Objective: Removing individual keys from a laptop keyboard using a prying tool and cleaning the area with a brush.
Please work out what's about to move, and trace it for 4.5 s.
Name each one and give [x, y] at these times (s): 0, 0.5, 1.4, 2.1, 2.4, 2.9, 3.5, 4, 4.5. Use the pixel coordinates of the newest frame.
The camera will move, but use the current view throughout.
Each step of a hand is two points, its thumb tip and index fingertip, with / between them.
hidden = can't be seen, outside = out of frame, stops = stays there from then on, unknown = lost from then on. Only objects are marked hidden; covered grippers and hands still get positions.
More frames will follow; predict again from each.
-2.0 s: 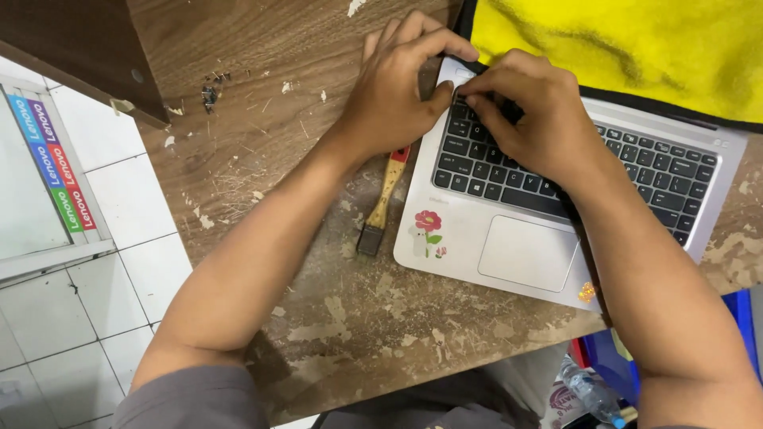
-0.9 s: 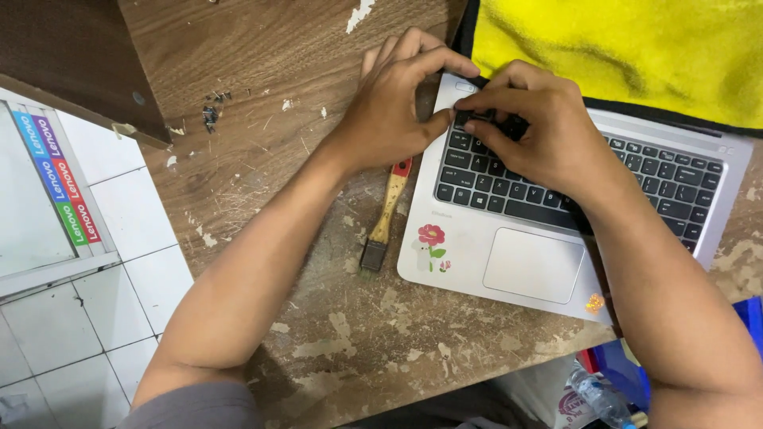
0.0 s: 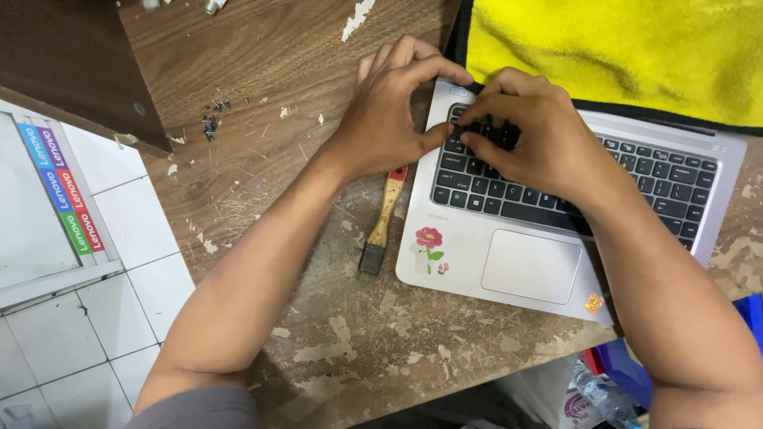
left hand: [450, 129]/[467, 83] [455, 134]/[452, 124] [452, 132]/[448, 110] [453, 126]/[448, 99] [456, 125]/[451, 94] [450, 125]/[451, 90] [427, 95]/[443, 76] [421, 98]/[441, 81] [415, 95]/[438, 81]
right hand: [461, 139]/[459, 123] [470, 144]/[467, 133] [458, 123]/[461, 105] [457, 119]/[463, 102] [457, 120]/[464, 107] [454, 117]/[468, 114] [452, 118]/[467, 121] [452, 117]/[465, 120] [456, 120]/[457, 124]

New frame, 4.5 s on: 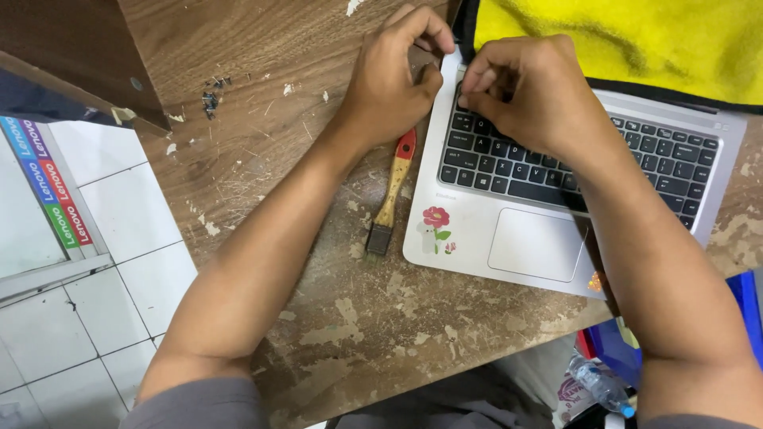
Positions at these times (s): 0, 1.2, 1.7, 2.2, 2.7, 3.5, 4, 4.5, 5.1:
small square keycap, black with pale underside: [451, 122] [451, 122] [451, 122] [451, 122] [451, 122] [451, 122] [451, 122] [451, 122] [448, 140]
left hand: [423, 70]/[448, 54] [419, 65]/[443, 61] [414, 52]/[428, 54] unknown
right hand: [464, 98]/[465, 101] [483, 122]/[464, 107] [485, 120]/[466, 110] [486, 117]/[470, 116] [495, 112]/[469, 112] [484, 155]/[473, 144] [477, 178]/[471, 172] [479, 197]/[470, 189] [477, 200]/[473, 188]

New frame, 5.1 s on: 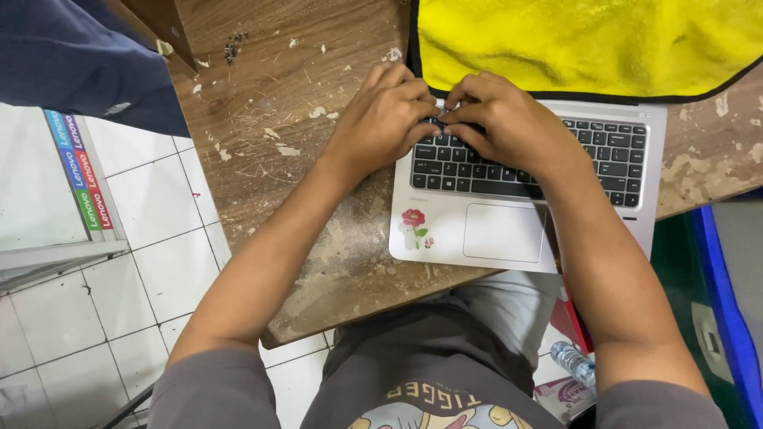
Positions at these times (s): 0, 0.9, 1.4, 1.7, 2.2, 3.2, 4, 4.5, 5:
small wooden brush with red handle tip: [376, 124] [376, 124] [376, 124] [376, 124] [376, 124] [352, 118] [335, 185] [323, 195] [328, 197]
small square keycap, black with pale underside: [439, 120] [437, 126] [435, 123] [436, 124] [429, 141] [325, 207] stops
left hand: [440, 136]/[435, 112] [434, 128]/[428, 117] [434, 135]/[434, 113] [432, 132]/[436, 108] [429, 149]/[444, 118] [333, 241]/[321, 217] [340, 244]/[326, 211] stops
right hand: [448, 131]/[444, 120] [442, 128]/[450, 117] [439, 124]/[447, 117] [440, 118]/[449, 116] [434, 139]/[438, 139] [347, 157]/[355, 152] [327, 202]/[318, 189] [317, 207]/[309, 199] [325, 211]/[318, 204]

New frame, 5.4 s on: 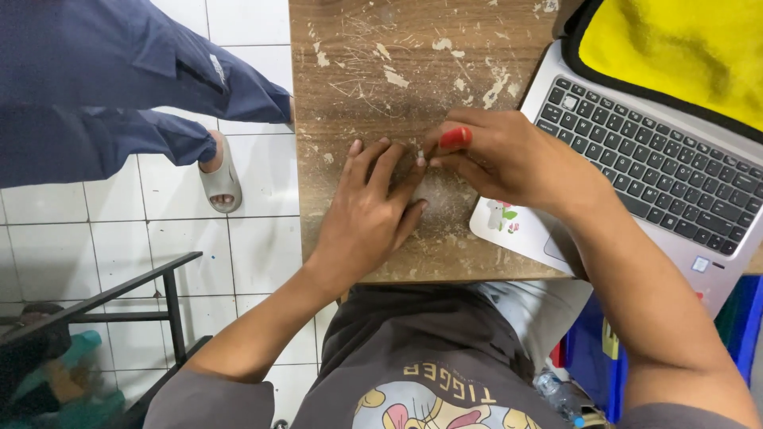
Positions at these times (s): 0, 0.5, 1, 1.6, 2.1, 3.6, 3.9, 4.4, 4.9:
small wooden brush with red handle tip: [444, 145] [474, 115] [471, 122] [473, 128] [454, 138] [443, 141] [453, 129] [443, 140] [454, 132]
left hand: [421, 203]/[422, 163] [421, 201]/[422, 161] [422, 196]/[410, 148] [419, 194]/[415, 158] [423, 196]/[418, 164] stops
right hand: [439, 158]/[428, 148] [447, 140]/[452, 133] [442, 152]/[447, 141] [438, 151]/[444, 140] [430, 157]/[430, 146] [429, 154]/[416, 139] [430, 149]/[415, 133] [427, 155]/[411, 140] [425, 151]/[423, 134]

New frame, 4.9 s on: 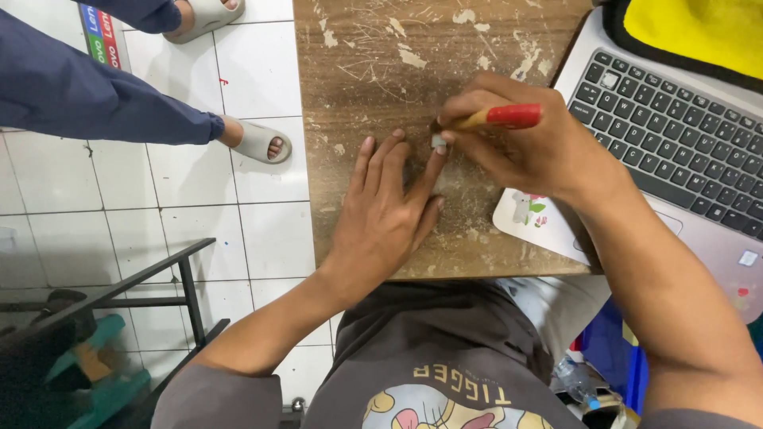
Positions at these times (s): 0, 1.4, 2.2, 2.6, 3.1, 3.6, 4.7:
small wooden brush with red handle tip: [479, 120] [470, 121] [462, 130] [509, 100] [480, 125] [468, 129] [515, 97]
small square keycap, black with pale underside: [439, 141] [437, 141] [440, 140] [439, 138] [438, 141] [440, 142] [450, 123]
left hand: [439, 194]/[441, 152] [440, 201]/[441, 154] [450, 215]/[429, 179] [447, 213]/[429, 176] [433, 179]/[429, 141] [431, 179]/[430, 142] [433, 175]/[437, 140]
right hand: [445, 141]/[443, 124] [449, 136]/[450, 124] [449, 148]/[440, 131] [466, 127]/[472, 112] [450, 145]/[451, 131] [445, 141]/[449, 130] [470, 116]/[480, 106]

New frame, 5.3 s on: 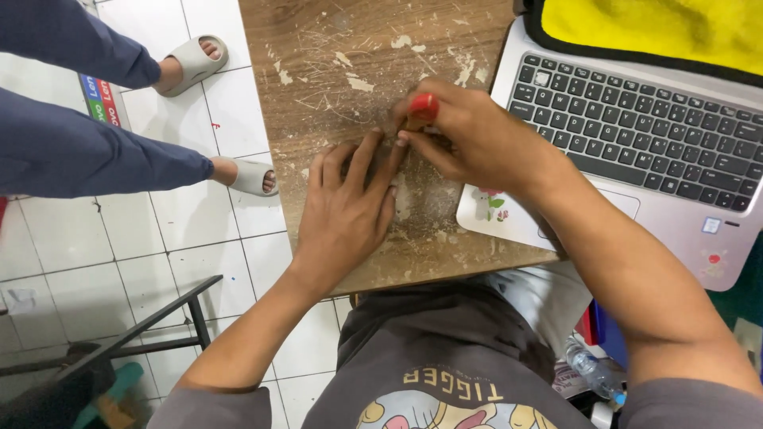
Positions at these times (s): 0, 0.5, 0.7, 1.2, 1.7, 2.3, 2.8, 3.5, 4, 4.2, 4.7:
small wooden brush with red handle tip: [416, 118] [401, 126] [409, 120] [410, 114] [453, 73] [437, 105] [410, 121] [579, 29] [568, 32] [575, 29] [499, 29]
small square keycap, black with pale underside: [402, 139] [402, 137] [403, 136] [403, 136] [402, 135] [399, 141] [394, 141] [390, 155] [396, 159] [413, 143] [475, 86]
left hand: [393, 186]/[400, 142] [392, 186]/[401, 141] [393, 185]/[404, 142] [391, 184]/[402, 142] [394, 184]/[399, 143] [395, 187]/[389, 148] [396, 186]/[392, 147] [394, 164]/[391, 141] [397, 166]/[392, 157] [409, 149]/[407, 142] [470, 102]/[471, 91]
right hand: [402, 135]/[396, 129] [401, 136]/[390, 129] [411, 130]/[403, 124] [410, 128]/[397, 125] [424, 109]/[430, 101] [409, 131]/[401, 121] [401, 140]/[393, 134] [539, 68]/[554, 42] [549, 64]/[562, 54] [558, 59]/[570, 50] [480, 53]/[480, 42]

